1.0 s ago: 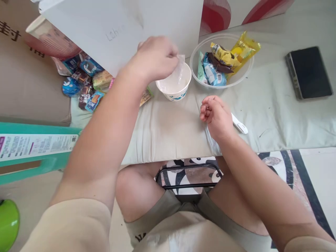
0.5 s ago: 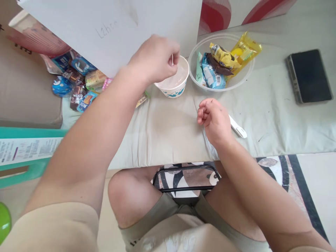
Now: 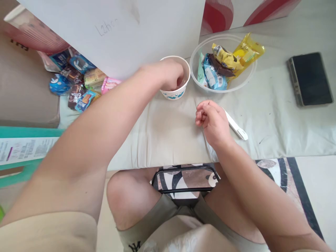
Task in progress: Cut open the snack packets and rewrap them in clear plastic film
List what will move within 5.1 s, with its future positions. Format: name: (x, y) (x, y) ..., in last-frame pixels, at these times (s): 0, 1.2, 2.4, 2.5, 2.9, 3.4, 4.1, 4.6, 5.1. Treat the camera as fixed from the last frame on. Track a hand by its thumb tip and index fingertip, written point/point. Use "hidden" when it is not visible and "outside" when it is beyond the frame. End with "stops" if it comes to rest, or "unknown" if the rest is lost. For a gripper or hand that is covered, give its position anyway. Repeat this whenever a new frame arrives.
green-ended packet of biscuit sticks: hidden (170, 129) (181, 138) (181, 138) (182, 129) (176, 123) (168, 117) (173, 117) (172, 115)
large sheet of clear plastic film: hidden (164, 120) (183, 129) (184, 131) (180, 128) (175, 125) (168, 118) (172, 116) (172, 115)
white utility knife: (235, 125) (235, 125) (235, 125) (235, 125) (235, 125) (235, 125) (231, 118) (179, 133) (181, 137)
left hand: (176, 82)/(178, 86) (168, 134)/(168, 128) (186, 151)/(173, 113) (187, 151)/(172, 112) (186, 143)/(174, 111) (178, 133)/(175, 118) (169, 127)/(172, 123) (174, 129)/(174, 130) (173, 128)/(173, 127)
right hand: (199, 104)/(199, 110) (187, 117)/(187, 111) (180, 126)/(180, 120) (182, 125)/(180, 122) (180, 131)/(177, 129) unknown

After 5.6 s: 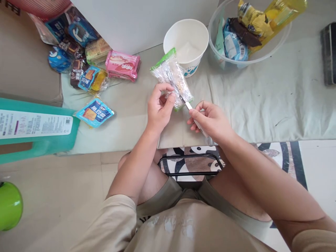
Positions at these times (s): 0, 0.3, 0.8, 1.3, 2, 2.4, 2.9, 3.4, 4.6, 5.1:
green-ended packet of biscuit sticks: (172, 79) (179, 90) (190, 106) (187, 115) (188, 103) (187, 104) (188, 108) (193, 115) (189, 112) (196, 107)
large sheet of clear plastic film: (171, 80) (179, 89) (190, 102) (183, 114) (189, 103) (187, 103) (187, 109) (189, 120) (185, 113) (181, 109)
white utility knife: (196, 120) (204, 118) (237, 91) (243, 91) stops
right hand: (182, 110)/(195, 114) (192, 111)/(196, 114) (228, 93)/(228, 88) (206, 115)/(199, 114) (214, 107)/(214, 95) (216, 106)/(213, 107) (220, 123)/(210, 123) (221, 125)/(213, 120) (190, 121)/(186, 103) (191, 120)/(193, 99)

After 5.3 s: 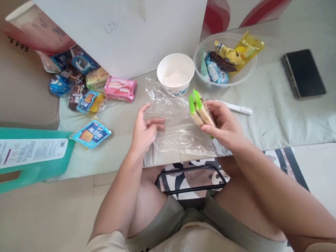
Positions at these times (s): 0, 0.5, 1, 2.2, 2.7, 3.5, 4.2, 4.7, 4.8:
green-ended packet of biscuit sticks: (202, 113) (240, 72) (224, 64) (210, 52) (211, 57) (216, 61) stops
large sheet of clear plastic film: (180, 125) (190, 130) (193, 128) (195, 132) (196, 131) (189, 131) (183, 132) stops
left hand: (156, 127)/(151, 105) (160, 127)/(154, 105) (161, 127)/(155, 104) (163, 128)/(157, 106) (163, 127)/(157, 105) (158, 128)/(153, 105) (161, 115)/(158, 113) (153, 116)/(155, 115) (153, 116)/(155, 116)
right hand: (198, 128)/(202, 106) (234, 85)/(231, 68) (229, 70)/(228, 61) (206, 71)/(206, 50) (212, 76)/(202, 61) (223, 111)/(218, 96) (211, 121)/(209, 120) (208, 119)/(205, 112) (208, 119)/(204, 111)

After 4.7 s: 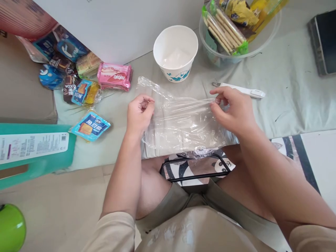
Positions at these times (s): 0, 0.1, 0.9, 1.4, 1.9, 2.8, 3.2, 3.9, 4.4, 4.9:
large sheet of clear plastic film: (183, 121) (184, 122) (189, 130) (189, 129) (189, 131) (189, 128) (187, 129) (187, 119) (177, 113) (175, 115)
left hand: (152, 104)/(153, 103) (152, 105)/(153, 104) (160, 111)/(160, 110) (161, 112)/(161, 111) (157, 109)/(158, 109) (161, 116)/(155, 100) (163, 101)/(159, 106) (144, 88)/(146, 101) (125, 82)/(134, 98) (122, 86)/(131, 96)
right hand: (212, 105)/(209, 97) (212, 105)/(207, 97) (205, 114)/(206, 116) (211, 92)/(215, 104) (210, 112)/(211, 111) (217, 103)/(217, 105) (215, 106)/(214, 108) (227, 93)/(224, 86) (205, 136)/(200, 133) (218, 127)/(216, 126)

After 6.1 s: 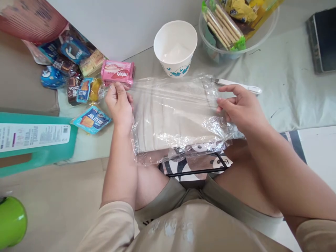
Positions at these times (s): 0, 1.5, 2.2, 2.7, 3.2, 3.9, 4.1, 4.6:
large sheet of clear plastic film: (178, 117) (179, 107) (187, 111) (182, 113) (181, 107) (185, 105) (184, 106) (183, 112)
right hand: (214, 101)/(217, 93) (225, 119)/(222, 103) (226, 113)/(223, 98) (228, 129)/(217, 110) (217, 106)/(216, 116) (223, 96)/(224, 109) (221, 97)/(220, 110) (221, 102)/(219, 106)

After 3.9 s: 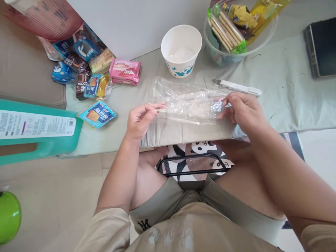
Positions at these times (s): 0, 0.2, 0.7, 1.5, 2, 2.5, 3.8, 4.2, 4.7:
large sheet of clear plastic film: (188, 102) (186, 104) (185, 109) (188, 108) (188, 105) (187, 107) (186, 122) (191, 121) (186, 122)
left hand: (157, 111)/(156, 118) (151, 98)/(150, 107) (152, 97)/(153, 105) (148, 90)/(148, 98) (150, 90)/(146, 88) (151, 91)/(145, 86) (185, 119)/(187, 101) (181, 119)/(183, 100) (172, 110)/(182, 97)
right hand: (224, 95)/(225, 107) (222, 96)/(221, 109) (222, 102)/(220, 105) (227, 100)/(222, 105) (230, 102)/(229, 94) (220, 103)/(216, 94) (190, 123)/(183, 110) (201, 115)/(197, 101) (201, 121)/(188, 112)

